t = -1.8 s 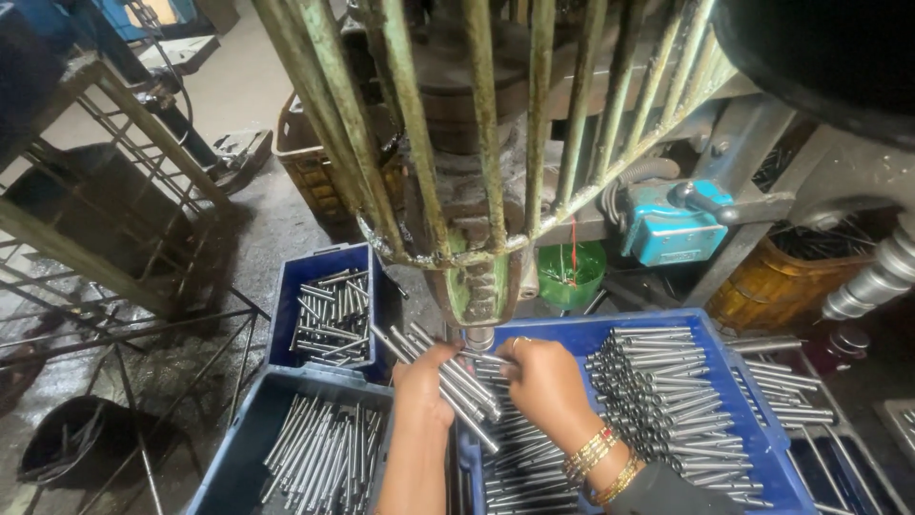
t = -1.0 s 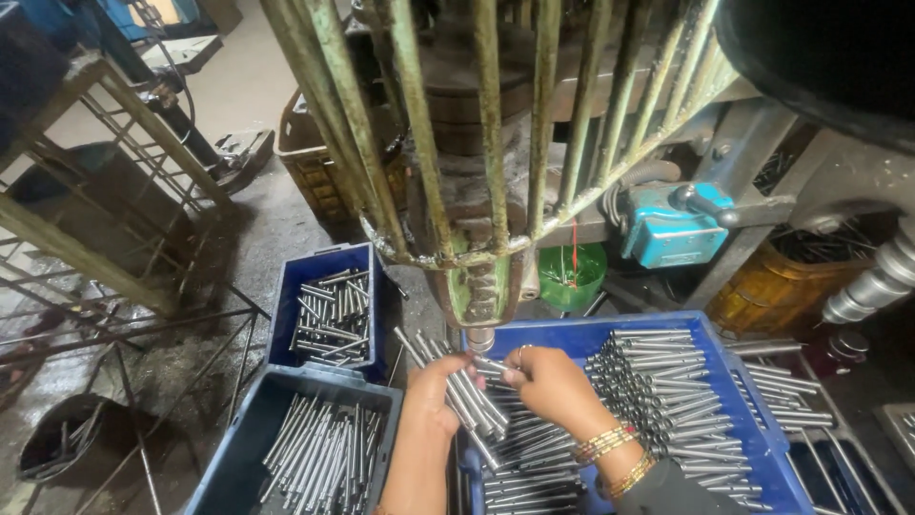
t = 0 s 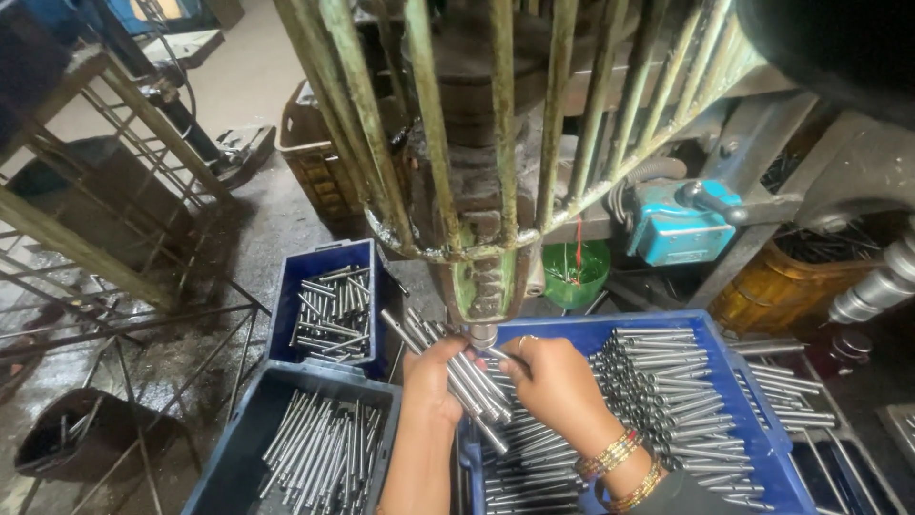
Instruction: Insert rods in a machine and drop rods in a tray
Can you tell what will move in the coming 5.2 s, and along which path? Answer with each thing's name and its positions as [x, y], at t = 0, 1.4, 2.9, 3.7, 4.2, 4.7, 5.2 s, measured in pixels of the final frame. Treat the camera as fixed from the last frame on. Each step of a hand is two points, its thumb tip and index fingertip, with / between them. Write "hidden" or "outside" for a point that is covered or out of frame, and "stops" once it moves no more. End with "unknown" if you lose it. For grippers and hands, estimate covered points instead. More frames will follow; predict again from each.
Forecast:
left hand: [469, 344]/[455, 342] [477, 350]/[458, 347] [460, 359]/[456, 354] [478, 358]/[471, 355] [474, 358]/[467, 355] [473, 353]/[464, 347] [473, 353]/[460, 339]
right hand: [506, 366]/[500, 361] [509, 366]/[506, 376] [530, 380]/[515, 381] [509, 369]/[505, 366] [512, 368]/[505, 366] [505, 370]/[498, 357] [519, 373]/[517, 373]

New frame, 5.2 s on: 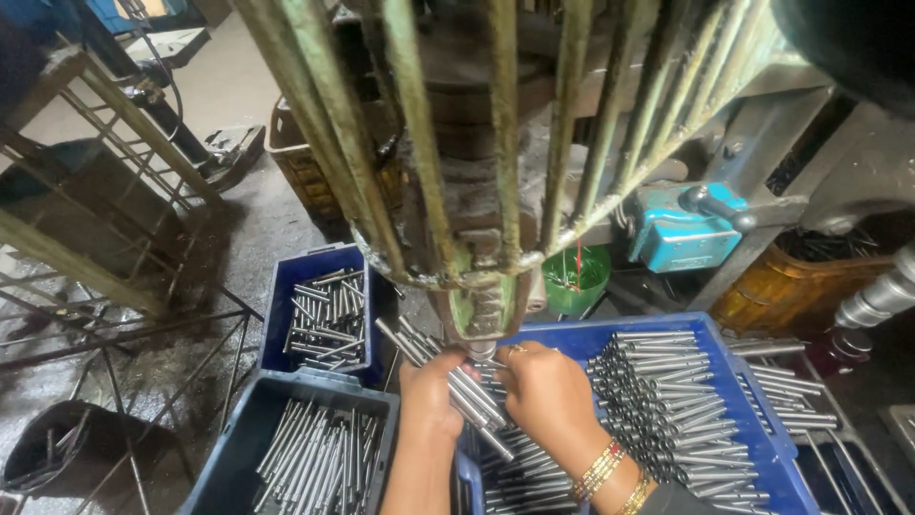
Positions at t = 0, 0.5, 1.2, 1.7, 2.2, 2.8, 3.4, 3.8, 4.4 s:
bunch of steel rods: [448, 379] [451, 389] [449, 400] [457, 396] [454, 394] [461, 393] [452, 384] [443, 385] [461, 399]
left hand: [466, 361]/[453, 348] [462, 361]/[441, 360] [460, 377]/[447, 365] [474, 364]/[464, 365] [473, 356]/[465, 365] [478, 359]/[471, 362] [469, 358]/[459, 353] [457, 349]/[446, 348] [471, 367]/[468, 367]
right hand: [512, 381]/[511, 381] [515, 378]/[499, 370] [529, 392]/[520, 395] [510, 377]/[497, 381] [512, 370]/[507, 385] [518, 382]/[514, 391] [500, 381]/[507, 389] [505, 373]/[494, 363] [486, 382]/[472, 372]

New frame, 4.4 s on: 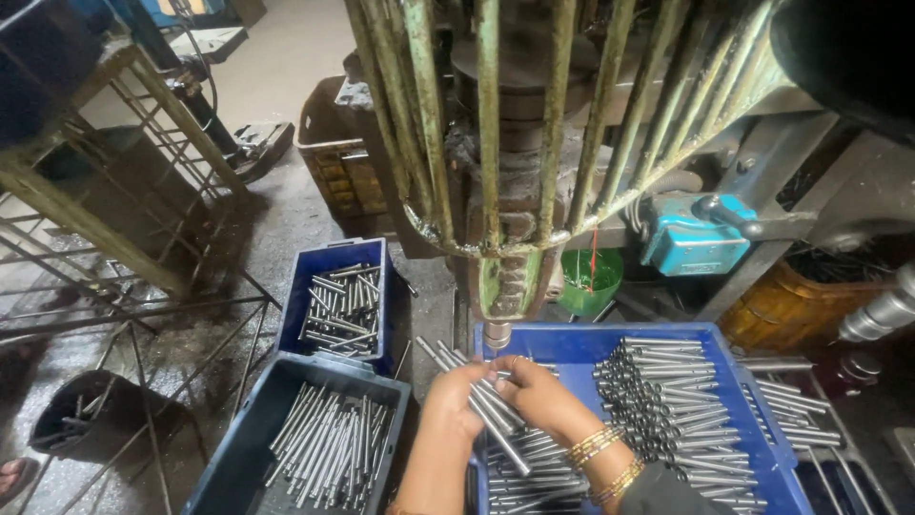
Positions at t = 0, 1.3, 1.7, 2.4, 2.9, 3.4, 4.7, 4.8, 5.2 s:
bunch of steel rods: [473, 398] [472, 406] [467, 396] [459, 397] [459, 406] [460, 416] [455, 401] [463, 395] [461, 392]
steel rod: [495, 381] [512, 385] [505, 375] [509, 379] [508, 448] [510, 455] [504, 371] [506, 376] [512, 373]
left hand: [485, 367]/[481, 367] [486, 368]/[459, 368] [485, 359]/[470, 362] [482, 369]/[450, 365] [492, 381]/[486, 384] [508, 422]/[502, 416] [468, 362]/[460, 371] [479, 360]/[471, 365] [484, 362]/[458, 354]
right hand: [500, 383]/[485, 372] [525, 395]/[517, 391] [514, 380]/[511, 383] [519, 385]/[519, 399] [498, 467]/[484, 452] [509, 508]/[488, 495] [504, 378]/[505, 372] [506, 379]/[507, 375] [518, 377]/[519, 379]

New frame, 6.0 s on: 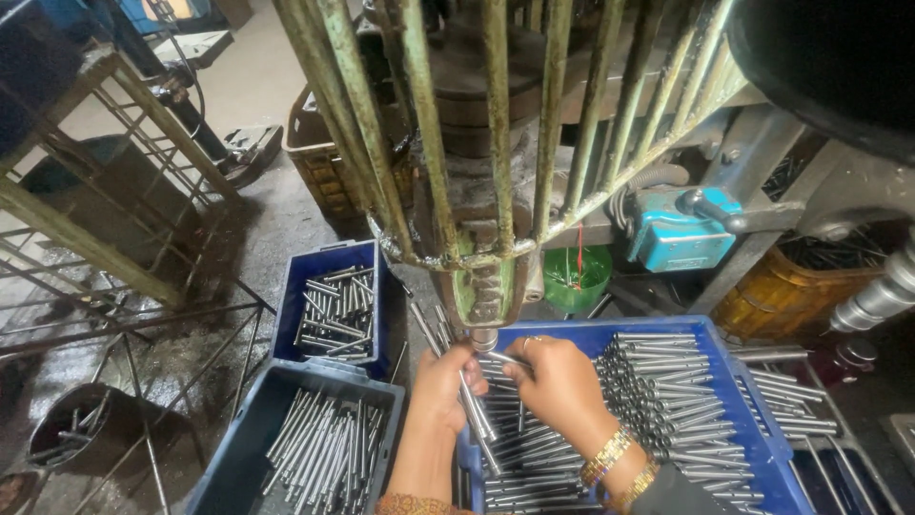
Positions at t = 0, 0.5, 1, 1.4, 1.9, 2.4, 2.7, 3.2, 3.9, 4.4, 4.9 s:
bunch of steel rods: [456, 379] [450, 374] [450, 389] [448, 385] [460, 356] [452, 378] [457, 375] [460, 386] [443, 377] [455, 379] [464, 381]
steel rod: [508, 360] [507, 355] [516, 379] hidden hidden hidden hidden hidden hidden hidden hidden
steel rod: hidden hidden hidden hidden [483, 363] [500, 370] [506, 367] [507, 377] [493, 366] [506, 359] hidden
left hand: [473, 357]/[456, 348] [469, 348]/[457, 344] [465, 354]/[464, 349] [461, 347]/[462, 347] [478, 346]/[470, 340] [472, 344]/[464, 354] [480, 357]/[457, 352] [473, 370]/[466, 359] [461, 344]/[457, 353] [454, 349]/[450, 348] [467, 351]/[471, 355]
right hand: [510, 371]/[508, 364] [517, 366]/[503, 351] [549, 394]/[516, 382] [514, 375]/[527, 367] [485, 371]/[477, 372] [514, 376]/[502, 377] [511, 367]/[511, 375] [524, 385]/[504, 380] [507, 373]/[500, 364] [525, 371]/[507, 369] [519, 372]/[511, 380]

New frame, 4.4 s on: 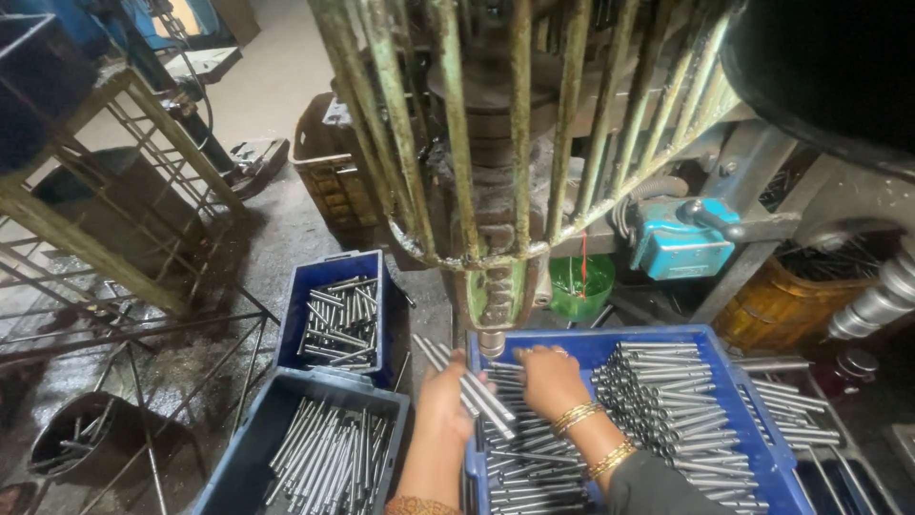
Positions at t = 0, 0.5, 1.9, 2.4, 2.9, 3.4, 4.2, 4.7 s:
left hand: [465, 356]/[461, 356] [478, 359]/[482, 363] [478, 360]/[471, 363] [470, 344]/[468, 360] [463, 360]/[471, 360] [480, 375]/[476, 363] [473, 344]/[478, 359] [457, 340]/[471, 355]
right hand: [534, 379]/[516, 378] [528, 380]/[520, 387] [512, 383]/[506, 384] [516, 384]/[507, 378] [527, 380]/[514, 382] [521, 382]/[517, 383] stops

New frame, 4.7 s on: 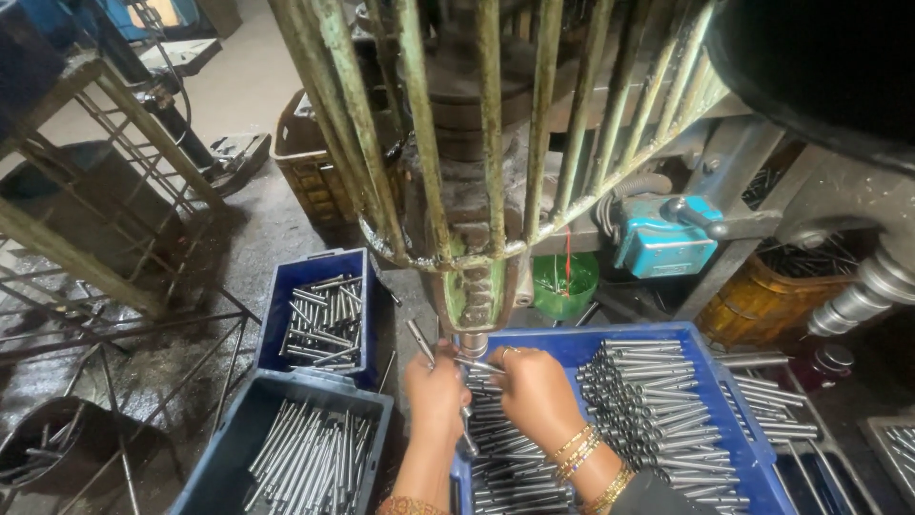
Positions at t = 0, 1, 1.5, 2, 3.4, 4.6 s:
bunch of steel rods: [443, 386] [466, 415] [471, 407] [460, 409] hidden hidden
steel rod: hidden hidden hidden hidden [457, 421] [490, 373]
left hand: [442, 337]/[457, 351] [474, 354]/[468, 362] [467, 340]/[462, 351] [465, 363]/[479, 367] [438, 346]/[434, 346] [474, 349]/[471, 359]
right hand: [504, 377]/[491, 370] [521, 380]/[508, 388] [502, 374]/[495, 397] [514, 390]/[503, 391] [521, 384]/[514, 389] [506, 375]/[504, 398]

